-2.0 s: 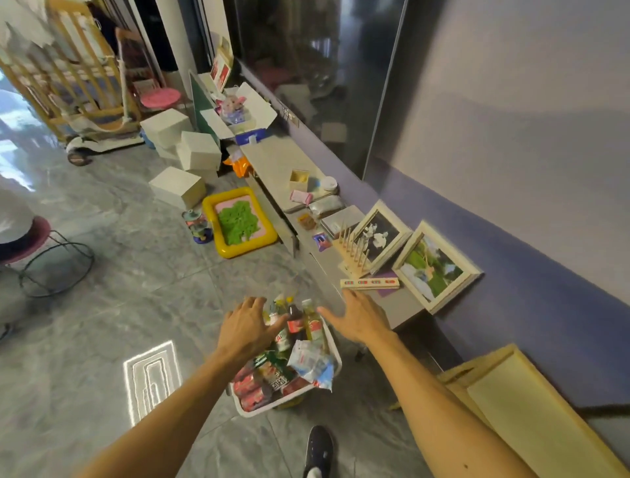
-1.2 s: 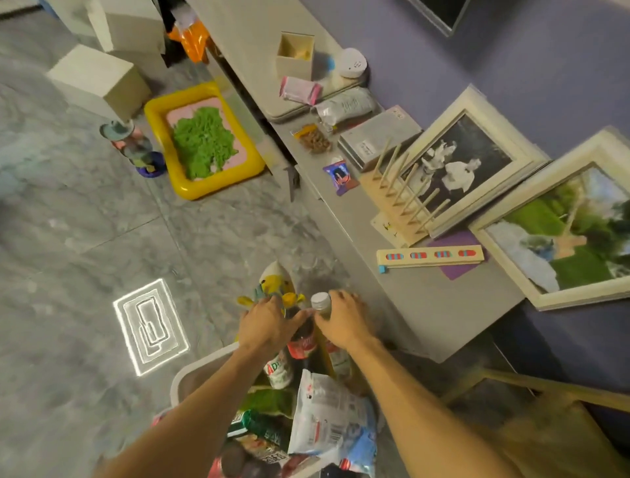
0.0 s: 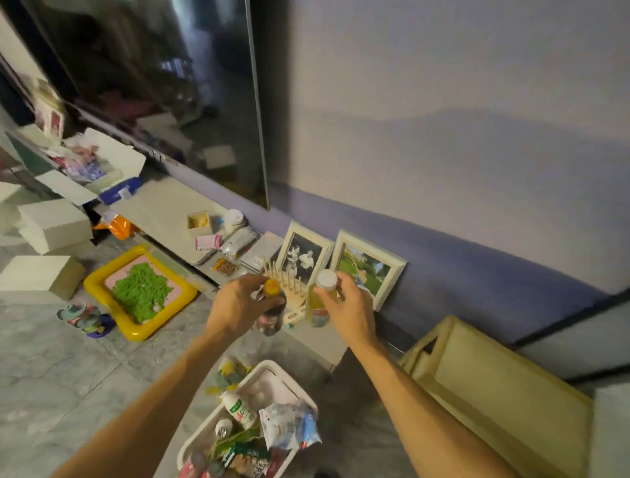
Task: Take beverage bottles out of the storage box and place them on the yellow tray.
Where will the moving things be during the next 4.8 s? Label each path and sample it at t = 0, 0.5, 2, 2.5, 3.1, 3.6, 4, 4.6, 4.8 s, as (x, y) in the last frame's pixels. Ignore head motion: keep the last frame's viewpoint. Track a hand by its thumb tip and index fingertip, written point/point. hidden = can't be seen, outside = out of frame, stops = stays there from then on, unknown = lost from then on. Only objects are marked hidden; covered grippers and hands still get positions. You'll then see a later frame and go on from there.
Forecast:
cola bottle with yellow cap: (271, 309) (411, 312) (488, 323) stops
yellow drink bottle with white cap: (321, 300) (470, 337) (501, 342) stops
left hand: (284, 299)/(275, 285) (435, 293)/(424, 279) (503, 317)/(505, 309) (522, 300)/(505, 278) (490, 243)/(451, 206) (356, 369)/(301, 308) (184, 462)/(145, 401) (182, 440)/(161, 420) (214, 430)/(189, 414)
right hand: (317, 290)/(329, 275) (486, 312)/(504, 303) (503, 334)/(518, 331) (535, 319)/(559, 310) (556, 275)/(601, 269) (436, 351)/(471, 315) (267, 399)/(305, 355) (204, 414)/(237, 387) (212, 414)/(234, 386)

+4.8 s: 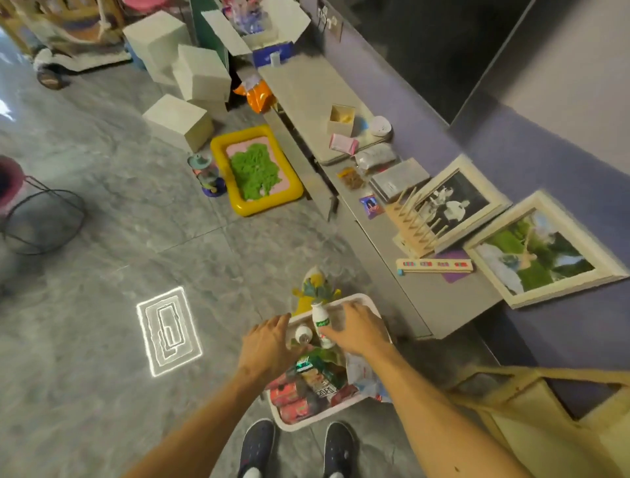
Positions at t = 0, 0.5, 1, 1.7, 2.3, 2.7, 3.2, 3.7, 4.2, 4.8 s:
small white AD milk bottle: (302, 336) (305, 332) (303, 326) (369, 256) outside hidden outside outside outside outside
small white AD milk bottle: (322, 323) (317, 316) (328, 315) (448, 282) outside outside outside outside outside outside
left hand: (316, 343)/(291, 311) (304, 349)/(304, 340) (308, 330)/(304, 319) (402, 275)/(382, 237) outside unknown
right hand: (317, 325)/(341, 308) (308, 316)/(321, 305) (319, 316)/(326, 309) (432, 289)/(457, 264) outside outside outside outside outside outside

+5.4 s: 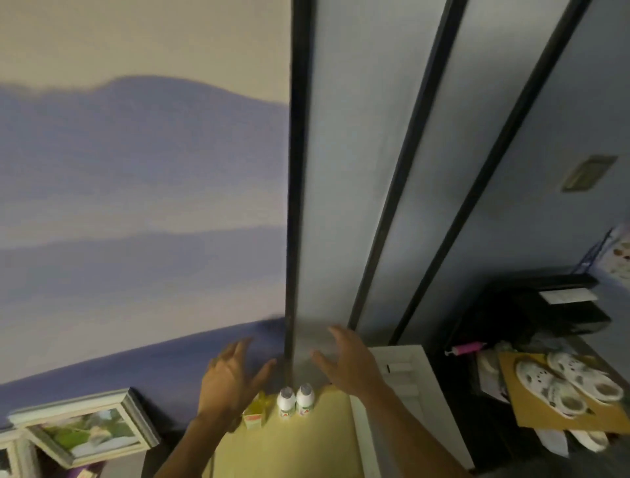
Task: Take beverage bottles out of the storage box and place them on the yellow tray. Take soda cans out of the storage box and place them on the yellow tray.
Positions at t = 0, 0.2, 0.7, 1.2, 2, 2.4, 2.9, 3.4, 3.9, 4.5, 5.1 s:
left hand: (276, 356)/(251, 332) (232, 362)/(198, 337) outside unknown
right hand: (312, 347)/(330, 322) (295, 339)/(322, 309) outside/(219, 419) outside outside outside outside outside outside unknown

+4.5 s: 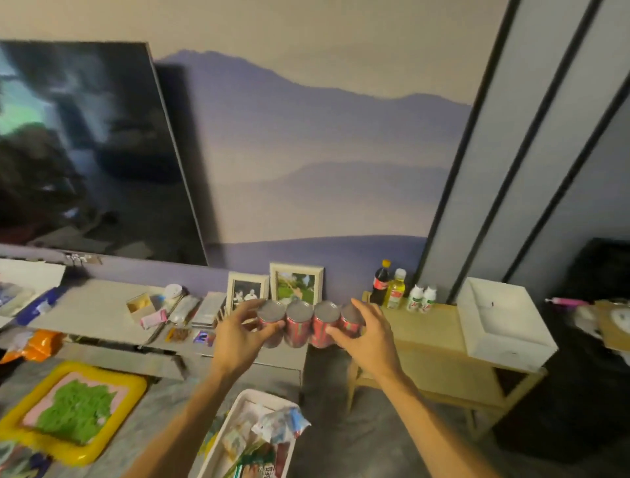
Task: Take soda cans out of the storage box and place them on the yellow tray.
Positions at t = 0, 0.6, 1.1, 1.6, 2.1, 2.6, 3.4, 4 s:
four-pack of red soda cans: (310, 322) (423, 320) (414, 300) (402, 315) (394, 328) (397, 321) stops
left hand: (284, 325)/(267, 301) (406, 320)/(390, 300) (402, 291)/(390, 278) (390, 305)/(382, 292) (384, 318)/(378, 305) (393, 299)/(376, 292) (381, 240)/(352, 234) (342, 305)/(295, 298)
right hand: (329, 331)/(352, 300) (450, 318)/(464, 302) (432, 290)/(446, 281) (415, 305)/(428, 299) (407, 317)/(419, 311) (409, 305)/(424, 297) (431, 242)/(454, 237) (394, 283)/(409, 267)

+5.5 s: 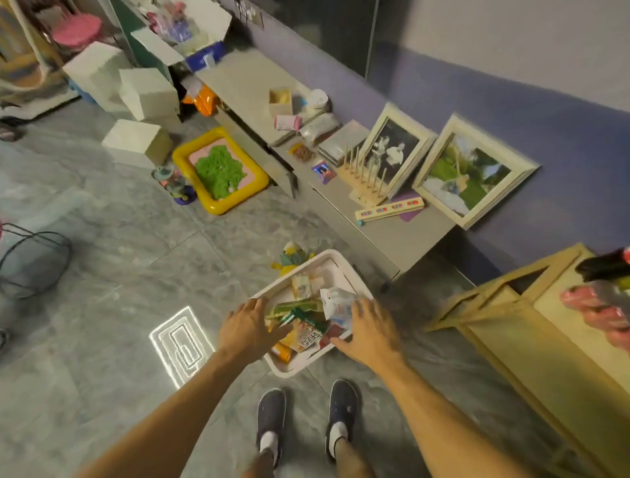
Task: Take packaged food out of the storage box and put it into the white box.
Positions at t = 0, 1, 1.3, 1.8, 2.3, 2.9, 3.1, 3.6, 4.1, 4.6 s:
green and orange snack bag: (303, 329) (301, 299) (287, 253) (287, 166) outside outside outside outside outside outside
white and blue snack bag: (341, 306) (330, 282) (335, 230) (436, 143) outside hidden hidden hidden outside outside
left hand: (296, 323)/(272, 299) (289, 301)/(283, 289) (274, 255)/(261, 241) (267, 154)/(269, 104) outside unknown
right hand: (328, 335)/(355, 304) (326, 292)/(342, 279) (330, 242)/(353, 231) (416, 158)/(473, 146) outside unknown

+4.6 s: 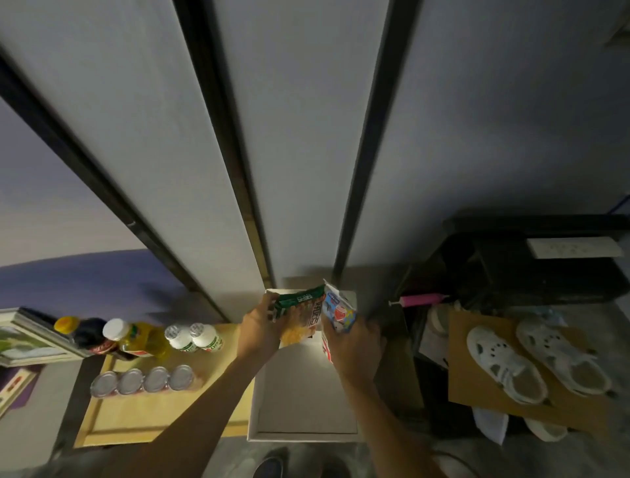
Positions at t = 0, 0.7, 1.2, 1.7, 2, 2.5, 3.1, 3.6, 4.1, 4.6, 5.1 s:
white and blue snack bag: (337, 315) (338, 334) (333, 355) (333, 355) (333, 355) hidden hidden hidden hidden hidden hidden
left hand: (288, 311)/(282, 296) (268, 297)/(266, 280) (185, 266)/(160, 222) outside outside unknown
right hand: (322, 322)/(346, 325) (329, 304)/(384, 287) (261, 269)/(335, 222) (89, 341)/(192, 245) outside unknown

